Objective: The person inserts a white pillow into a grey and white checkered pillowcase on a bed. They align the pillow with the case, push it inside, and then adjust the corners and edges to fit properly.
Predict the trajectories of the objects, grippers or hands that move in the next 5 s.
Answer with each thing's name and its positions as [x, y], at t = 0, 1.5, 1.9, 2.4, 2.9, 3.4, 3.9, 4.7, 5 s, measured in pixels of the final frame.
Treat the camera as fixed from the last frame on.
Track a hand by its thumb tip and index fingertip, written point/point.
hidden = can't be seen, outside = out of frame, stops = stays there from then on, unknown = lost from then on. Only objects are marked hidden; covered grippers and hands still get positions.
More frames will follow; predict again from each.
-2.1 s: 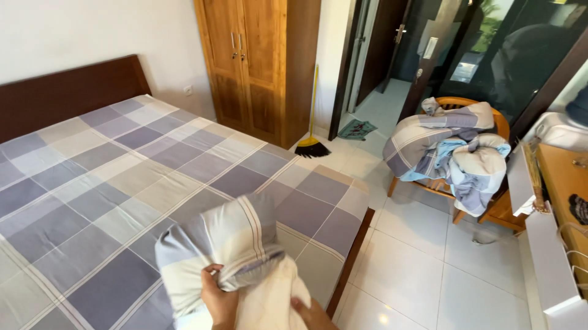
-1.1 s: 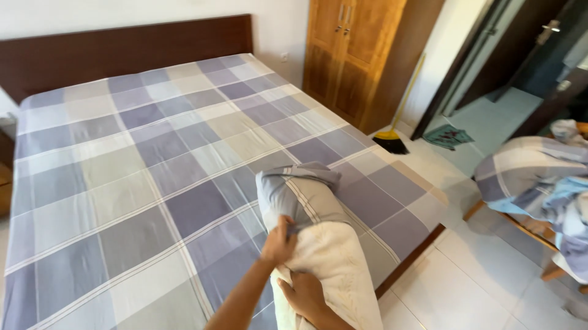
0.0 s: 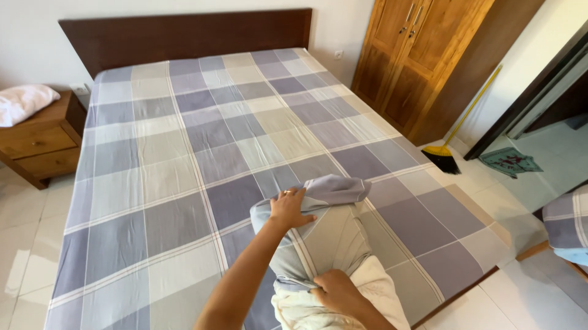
white quilted pillow: [340, 293] [339, 299] [328, 283] [338, 282] [338, 294] [342, 296] [328, 297] [320, 299] [312, 314]
grey checkered pillowcase: [320, 229] [313, 229] [316, 221] [309, 225] [326, 228] [319, 233] [318, 232] [314, 229] [306, 238]
left hand: [314, 216]/[301, 186] [262, 229]/[270, 234] [282, 232]/[282, 233] [303, 269]/[302, 273] [309, 276]/[306, 258] [323, 287]/[321, 271] [289, 269]/[285, 262] [306, 255]/[313, 241] [289, 288]/[290, 271]
right hand: [314, 294]/[323, 291] [324, 281]/[329, 274] [332, 258]/[325, 244] [342, 238]/[337, 228] [323, 290]/[330, 286] [368, 232]/[363, 225] [371, 279]/[364, 273] [335, 269]/[334, 260] [317, 293]/[317, 285]

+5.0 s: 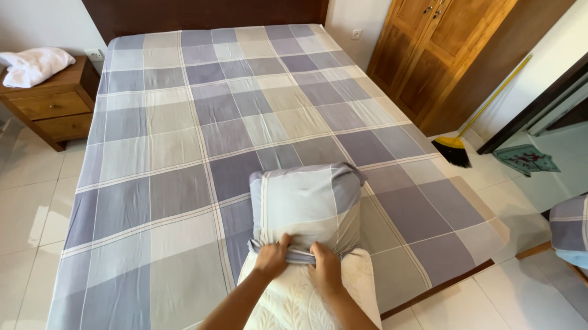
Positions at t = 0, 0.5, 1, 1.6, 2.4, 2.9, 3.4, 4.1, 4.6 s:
white quilted pillow: [306, 280] [302, 275] [302, 280] [293, 242] [355, 255] [358, 256] [361, 257] [287, 243] [314, 250]
grey checkered pillowcase: [306, 209] [293, 210] [314, 212] [299, 194] [312, 195] [307, 190] [301, 184] [313, 193] [314, 187]
left hand: [286, 254]/[288, 239] [282, 260]/[273, 248] [280, 243]/[277, 224] [316, 236]/[314, 224] [312, 210]/[313, 209] unknown
right hand: [312, 261]/[313, 253] [346, 230]/[341, 227] [341, 268]/[335, 264] [338, 226]/[339, 203] [334, 253]/[332, 247] unknown

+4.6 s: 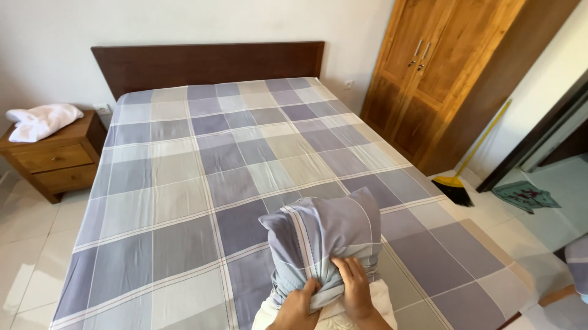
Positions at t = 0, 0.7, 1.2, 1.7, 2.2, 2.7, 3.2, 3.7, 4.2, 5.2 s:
white quilted pillow: [329, 316] [316, 326] [311, 323] [296, 321] [281, 302] outside outside outside outside [351, 329]
grey checkered pillowcase: [324, 246] [324, 249] [308, 247] [313, 242] [289, 178] [230, 201] [228, 216] [259, 229] [342, 216] [392, 250]
left hand: [318, 309]/[317, 289] [293, 284]/[278, 270] [282, 302]/[266, 285] [259, 274]/[249, 264] [285, 227]/[251, 202] [238, 234]/[221, 222] [207, 293]/[205, 256] [207, 302]/[186, 255] [306, 281]/[291, 238] [364, 288]/[372, 261]
right hand: [343, 281]/[336, 260] [331, 303]/[333, 291] [326, 293]/[318, 274] [319, 302]/[313, 282] [314, 237]/[319, 221] [250, 241]/[246, 228] [250, 259]/[238, 258] [278, 282]/[275, 289] [338, 243]/[332, 223] [434, 220]/[430, 222]

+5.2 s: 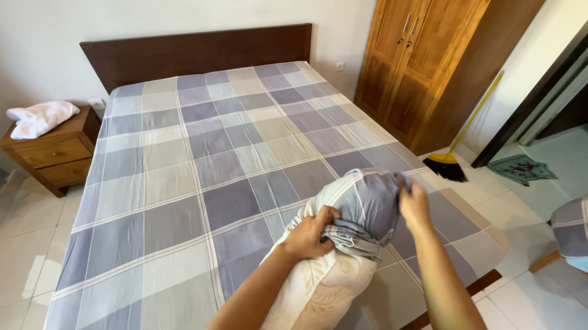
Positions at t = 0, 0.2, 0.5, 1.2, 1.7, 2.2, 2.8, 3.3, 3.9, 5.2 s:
white quilted pillow: [322, 280] [325, 272] [320, 261] [305, 265] [290, 271] [274, 285] [257, 288] [244, 307] [182, 313] [223, 290]
grey checkered pillowcase: [358, 209] [362, 197] [350, 187] [320, 194] [301, 194] [283, 207] [272, 196] [239, 209] [151, 226] [185, 230]
left hand: [330, 243]/[337, 218] [327, 224]/[328, 201] [312, 207]/[316, 187] [299, 229]/[284, 212] [280, 233]/[273, 216] [267, 245]/[251, 232] [251, 237]/[241, 214] [230, 261]/[213, 243] [135, 279]/[84, 287] [168, 287]/[153, 281]
right hand: [399, 180]/[397, 182] [394, 144]/[390, 149] [388, 140]/[380, 149] [345, 196]/[356, 187] [306, 235]/[312, 209] [278, 249]/[287, 253] [275, 240]/[270, 218] [255, 246]/[243, 236] [203, 297]/[202, 263] [262, 299]/[266, 294]

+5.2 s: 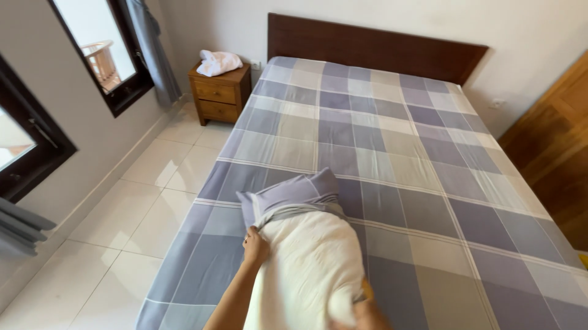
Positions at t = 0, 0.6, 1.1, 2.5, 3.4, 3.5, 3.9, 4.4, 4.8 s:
white quilted pillow: [308, 266] [307, 266] [353, 233] [348, 287] [350, 288] [350, 289] [345, 295] [345, 291] [351, 289]
grey checkered pillowcase: [292, 197] [299, 195] [347, 149] [320, 222] [323, 221] [324, 221] [330, 228] [333, 223] [345, 223]
left hand: [261, 236]/[253, 225] [266, 239]/[246, 230] [308, 209]/[297, 203] [315, 260]/[314, 237] [335, 275]/[327, 253] [333, 271]/[324, 250] [294, 215]/[278, 227] [290, 186]/[287, 199] [325, 206]/[309, 214]
right hand: [349, 297]/[351, 295] [346, 253]/[350, 252] [365, 210]/[367, 207] [337, 252]/[332, 240] [338, 256]/[334, 241] [329, 263]/[334, 244] [336, 288]/[333, 273] [334, 273]/[334, 255] [349, 275]/[348, 261]

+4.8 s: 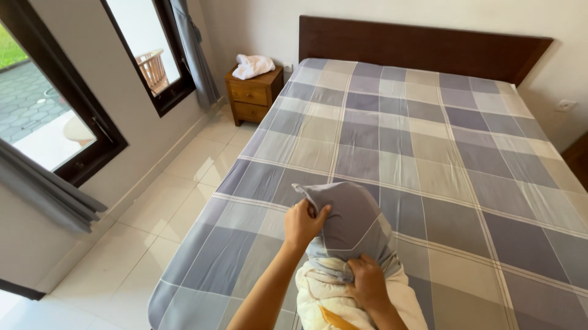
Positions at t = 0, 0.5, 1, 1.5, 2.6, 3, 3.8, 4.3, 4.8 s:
white quilted pillow: [347, 295] [346, 292] [335, 276] [340, 276] [360, 304] outside [380, 324] [372, 305] [369, 296]
grey checkered pillowcase: [349, 227] [338, 223] [324, 218] [329, 222] [396, 236] [478, 284] [426, 255] [341, 225] [347, 219]
left hand: [329, 208]/[311, 214] [321, 240]/[316, 236] [296, 210]/[286, 210] [288, 198]/[272, 196] [375, 242]/[389, 225] [502, 276]/[488, 287] [447, 181]/[439, 165] [332, 271]/[321, 234] [340, 248]/[350, 228]
right hand: [349, 281]/[350, 266] [334, 250]/[338, 228] [314, 205]/[315, 202] [314, 209]/[319, 210] [388, 259]/[412, 278] [473, 316]/outside [414, 327]/[423, 313] [334, 272]/[341, 267] [351, 277]/[366, 256]

